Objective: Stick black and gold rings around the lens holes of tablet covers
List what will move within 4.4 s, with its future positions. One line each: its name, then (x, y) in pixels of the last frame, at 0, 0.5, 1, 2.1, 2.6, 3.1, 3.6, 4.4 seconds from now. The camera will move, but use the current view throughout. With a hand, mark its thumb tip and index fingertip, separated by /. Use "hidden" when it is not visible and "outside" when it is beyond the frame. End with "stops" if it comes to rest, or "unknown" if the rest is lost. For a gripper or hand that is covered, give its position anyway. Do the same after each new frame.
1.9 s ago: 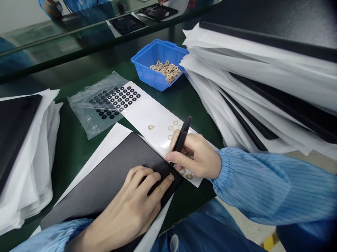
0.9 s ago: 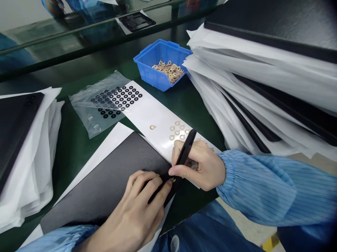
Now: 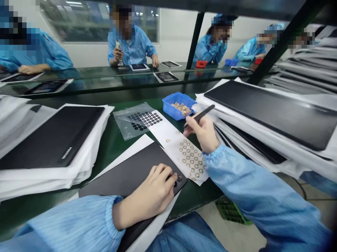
black tweezers: (200, 115) (186, 98) (177, 87) (145, 114) (142, 123) (143, 119) (174, 154) (185, 165)
black tablet cover on white foam sheet: (126, 193) (123, 206) (123, 206) (123, 206) (123, 206) (123, 206) (123, 206) (131, 192)
left hand: (171, 184)/(178, 178) (156, 159)/(161, 160) (122, 126)/(118, 124) (136, 123)/(137, 124) (137, 124)/(138, 125) (139, 125)/(140, 127) (145, 146)/(136, 151) (165, 168)/(155, 173)

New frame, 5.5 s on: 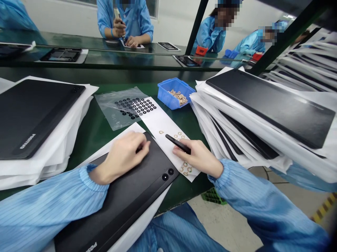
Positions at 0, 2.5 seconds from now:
black tablet cover on white foam sheet: (118, 193) outside
black tablet cover on white foam sheet: (269, 104) (282, 99)
left hand: (147, 143)/(142, 149) (279, 117)/(269, 143)

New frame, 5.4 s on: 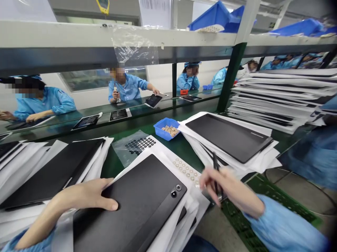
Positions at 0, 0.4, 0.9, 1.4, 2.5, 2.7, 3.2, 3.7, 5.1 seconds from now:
black tweezers: (216, 175) (185, 151) (184, 152) (198, 170) (199, 172) (200, 173) (203, 175) (204, 178) (135, 146)
black tablet cover on white foam sheet: (132, 209) (133, 185) (131, 185) (134, 182) (135, 182) (136, 180) (137, 183) (136, 181) (115, 204)
left hand: (118, 201)/(119, 185) (171, 212)/(177, 175) (168, 212)/(175, 180) (169, 209)/(176, 189) (170, 208)/(176, 188) (170, 206)/(178, 186) (173, 211)/(181, 190) (173, 203)/(176, 175) (123, 154)/(121, 155)
right hand: (201, 166)/(201, 191) (177, 149)/(180, 152) (176, 150)/(180, 154) (190, 167)/(192, 176) (188, 168)/(191, 177) (188, 172)/(191, 178) (192, 174)/(192, 177) (192, 177)/(192, 180) (129, 150)/(134, 150)

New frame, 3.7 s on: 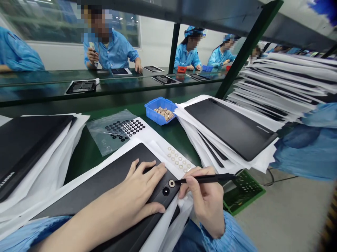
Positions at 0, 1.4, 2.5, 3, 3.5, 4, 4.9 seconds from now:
black tweezers: (206, 179) (120, 129) (115, 133) (121, 126) (120, 118) (183, 166) (176, 168)
black tablet cover on white foam sheet: (113, 197) outside outside outside outside (89, 230) (104, 208)
left hand: (164, 204)/(170, 171) (102, 139)/(100, 139) unknown
right hand: (190, 177)/(190, 180) (111, 134)/(118, 134) (110, 136)/(112, 138) (111, 130)/(115, 132) (120, 132)/(121, 135) (176, 183)/(179, 186) (176, 180)/(183, 182)

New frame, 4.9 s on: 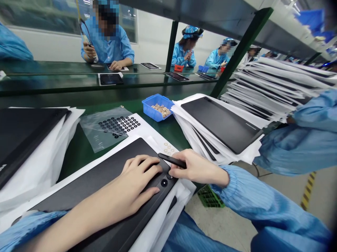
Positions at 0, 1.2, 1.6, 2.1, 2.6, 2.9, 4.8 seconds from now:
black tweezers: (173, 161) (192, 159) (192, 159) (179, 131) (102, 129) (125, 116) (179, 139)
black tablet cover on white foam sheet: (108, 193) (113, 188) (112, 188) (108, 196) (109, 208) (120, 204) (5, 142)
left hand: (156, 185)/(164, 173) (154, 185)/(165, 176) (154, 184)/(165, 176) (157, 186)/(161, 180) (159, 193)/(157, 182) (142, 164)/(139, 162) (156, 161)/(157, 154)
right hand: (172, 172)/(179, 173) (183, 168)/(183, 166) (183, 169)/(181, 166) (164, 135)/(167, 139) (97, 141)/(101, 138) (121, 122)/(125, 129) (169, 137)/(173, 140)

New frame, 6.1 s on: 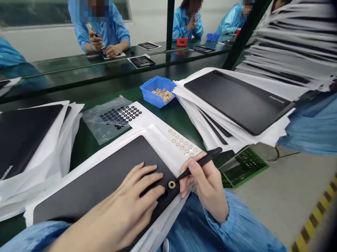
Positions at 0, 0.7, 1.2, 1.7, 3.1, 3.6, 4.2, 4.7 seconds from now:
black tweezers: (199, 164) (201, 166) (201, 172) (206, 173) (122, 99) (113, 116) (111, 120) (110, 122)
black tablet cover on white foam sheet: (108, 193) (108, 190) (107, 190) (107, 191) (78, 222) stops
left hand: (150, 200)/(169, 189) (148, 202)/(173, 194) (152, 201)/(174, 189) (153, 197)/(172, 186) (99, 129)/(96, 128) (95, 120)/(96, 121) (105, 118)/(109, 119) (106, 119)/(110, 120)
right hand: (190, 162)/(191, 170) (188, 164)/(191, 171) (189, 170)/(190, 174) (192, 173)/(191, 174) (121, 104)/(124, 104) (105, 119)/(114, 122) (113, 121)/(107, 123) (109, 124)/(109, 125)

